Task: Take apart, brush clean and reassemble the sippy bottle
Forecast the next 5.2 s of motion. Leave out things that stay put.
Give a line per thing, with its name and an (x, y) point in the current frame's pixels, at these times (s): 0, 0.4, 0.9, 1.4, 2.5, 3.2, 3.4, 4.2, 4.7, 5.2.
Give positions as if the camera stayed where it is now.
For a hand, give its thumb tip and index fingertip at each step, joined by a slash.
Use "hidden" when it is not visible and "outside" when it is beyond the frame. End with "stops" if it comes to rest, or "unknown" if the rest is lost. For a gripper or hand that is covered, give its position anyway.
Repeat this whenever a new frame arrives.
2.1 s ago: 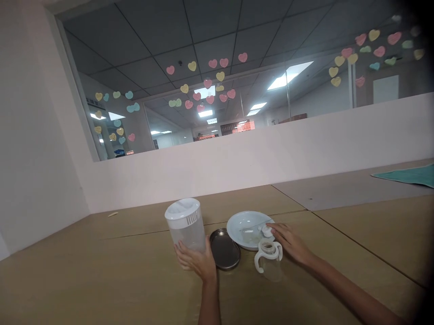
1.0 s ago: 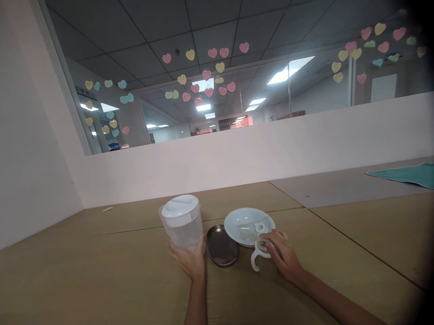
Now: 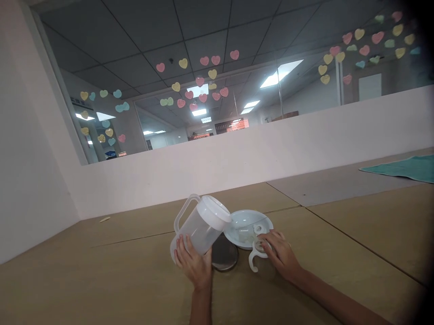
translucent pitcher with white lid: (203, 227) (205, 229) (206, 228) (217, 228) (221, 229) (184, 228) (180, 232) (181, 233) (182, 238) (182, 238)
yellow sponge brush with green handle: hidden hidden hidden hidden hidden hidden hidden (277, 233) (277, 234) (277, 221)
left hand: (207, 240)/(186, 234) (209, 241)/(190, 233) (210, 241)/(192, 233) (215, 243)/(193, 236) (221, 245)/(206, 233) (204, 237)/(169, 246) (202, 237)/(167, 248) (201, 239)/(166, 249) (246, 236)/(248, 232) (244, 239)/(245, 239)
right hand: (264, 244)/(258, 240) (264, 244)/(259, 241) (263, 244)/(258, 240) (263, 243)/(258, 240) (263, 243)/(258, 240) (263, 244)/(258, 240) (263, 243)/(258, 240) (280, 225)/(279, 220) (280, 234)/(279, 231) (284, 230)/(281, 228)

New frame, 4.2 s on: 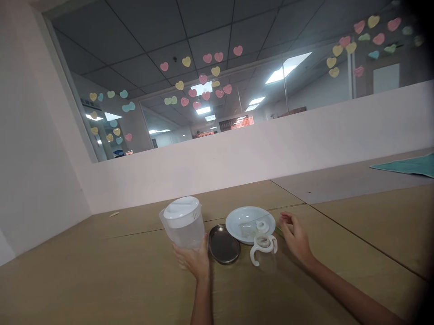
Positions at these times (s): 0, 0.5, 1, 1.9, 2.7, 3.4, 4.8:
yellow sponge brush with green handle: (279, 229) (280, 230) (280, 218) (261, 220) (257, 230) (260, 222) (259, 216)
clear straw with white weight: hidden hidden hidden (234, 228) (230, 224) (221, 229) (218, 242)
clear dome bottle cap: (246, 230) hidden hidden hidden hidden hidden (236, 230)
left hand: (204, 233)/(171, 242) (248, 231)/(251, 228) (247, 235)/(247, 235) (239, 228)/(237, 224) (232, 227)/(230, 224) (221, 228)/(218, 228) (239, 233)/(231, 221)
right hand: (282, 221)/(281, 216) (283, 231)/(282, 228) (287, 227)/(284, 225) (282, 221)/(280, 226) (272, 223)/(276, 234) (273, 220)/(276, 227) (276, 216)/(275, 220)

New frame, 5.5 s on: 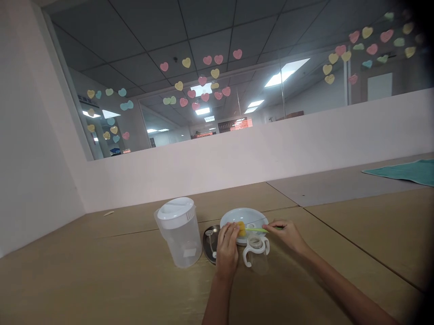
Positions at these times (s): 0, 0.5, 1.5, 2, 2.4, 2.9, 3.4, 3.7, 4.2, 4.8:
yellow sponge brush with green handle: (252, 229) (251, 235) (255, 221) (256, 222) (262, 224) (255, 229) (256, 227) stops
clear dome bottle cap: (232, 229) (232, 238) (217, 234) (216, 229) stops
left hand: (230, 240)/(237, 226) (227, 236)/(224, 224) (220, 237)/(215, 229) (223, 240)/(220, 235) (224, 236)/(227, 233) (243, 239)/(245, 243) (248, 238)/(252, 238) (247, 238)/(251, 234) (236, 234)/(236, 228) (236, 235)/(232, 222)
right hand: (264, 225)/(265, 231) (264, 224)/(266, 231) (272, 216)/(272, 224) (274, 216)/(274, 220) (274, 221)/(275, 224) (269, 226)/(273, 232) (269, 222)/(273, 230) (272, 219)/(278, 230) (273, 217)/(277, 230) (277, 218)/(282, 234)

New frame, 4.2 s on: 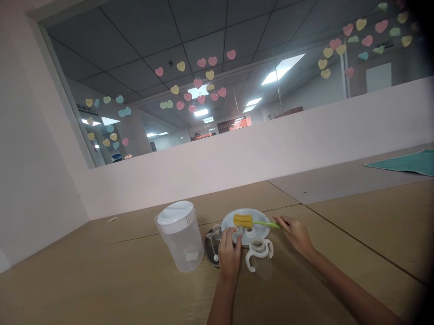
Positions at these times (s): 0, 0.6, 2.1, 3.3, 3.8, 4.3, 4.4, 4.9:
yellow sponge brush with green handle: (256, 223) (256, 226) (267, 226) (260, 230) (259, 231) (259, 230) (258, 231) (255, 234)
clear silicone spout: (238, 232) (237, 235) (223, 245) (224, 244) (223, 243) (224, 245) (223, 245) hidden
white screw collar ring: (250, 232) (250, 232) (250, 232) (250, 232) (250, 232) (250, 232) (250, 232) (233, 238)
left hand: (237, 236)/(237, 230) (237, 238)/(233, 224) (219, 250)/(227, 249) (219, 250)/(226, 245) (219, 245)/(221, 243) (223, 247)/(224, 247) (222, 245)/(224, 247) (236, 241)/(235, 231)
right hand: (274, 218)/(279, 230) (278, 219)/(284, 234) (285, 216)/(292, 225) (271, 231)/(281, 234) (271, 231)/(280, 234) (270, 231)/(278, 235) (269, 231)/(278, 235) (266, 228)/(273, 237)

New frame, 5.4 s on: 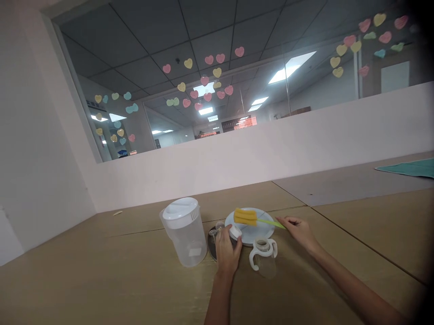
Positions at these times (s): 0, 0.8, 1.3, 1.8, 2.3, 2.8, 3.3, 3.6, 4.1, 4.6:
clear sippy bottle with white handles: (264, 255) (264, 255) (264, 255) (264, 255) (280, 258) (235, 237) (225, 237) (232, 237) (229, 235) (219, 235)
yellow sponge brush with green handle: (259, 219) (263, 215) (261, 219) (261, 218) (264, 214) (271, 221) (258, 223) (256, 230) (251, 231) (281, 210)
white screw collar ring: (235, 232) (222, 234) (225, 239) (225, 242) stops
left hand: (237, 236)/(232, 226) (225, 237)/(224, 233) (227, 244)/(224, 234) (241, 246)/(241, 233) (289, 273)/(268, 238) (240, 237)/(227, 225) (228, 237)/(226, 228) (232, 238)/(236, 228) (232, 236)/(236, 226) (222, 235)/(222, 224)
right hand: (275, 218)/(283, 231) (279, 216)/(288, 228) (279, 217)/(285, 229) (280, 217)/(287, 229) (282, 215)/(289, 226) (280, 214)/(291, 227) (272, 205)/(289, 214) (273, 215)/(286, 229) (266, 219)/(277, 232) (301, 210)/(303, 222)

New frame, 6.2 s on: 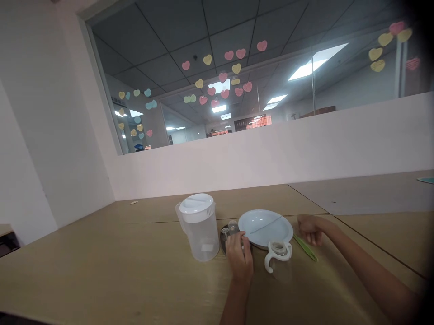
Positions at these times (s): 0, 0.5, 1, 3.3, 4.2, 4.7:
thin wire straw brush: (265, 227) (265, 227) (272, 226) (260, 226) (263, 213) (256, 221)
left hand: (245, 239)/(248, 234) (241, 239)/(236, 241) (240, 238)/(237, 243) (255, 234)/(258, 230) (253, 231)/(259, 234) (256, 233)/(260, 238)
right hand: (301, 235)/(302, 236) (276, 219)/(275, 219) (289, 221)/(285, 222) (257, 217)/(258, 223) (256, 193)/(262, 208) (249, 214)/(248, 221)

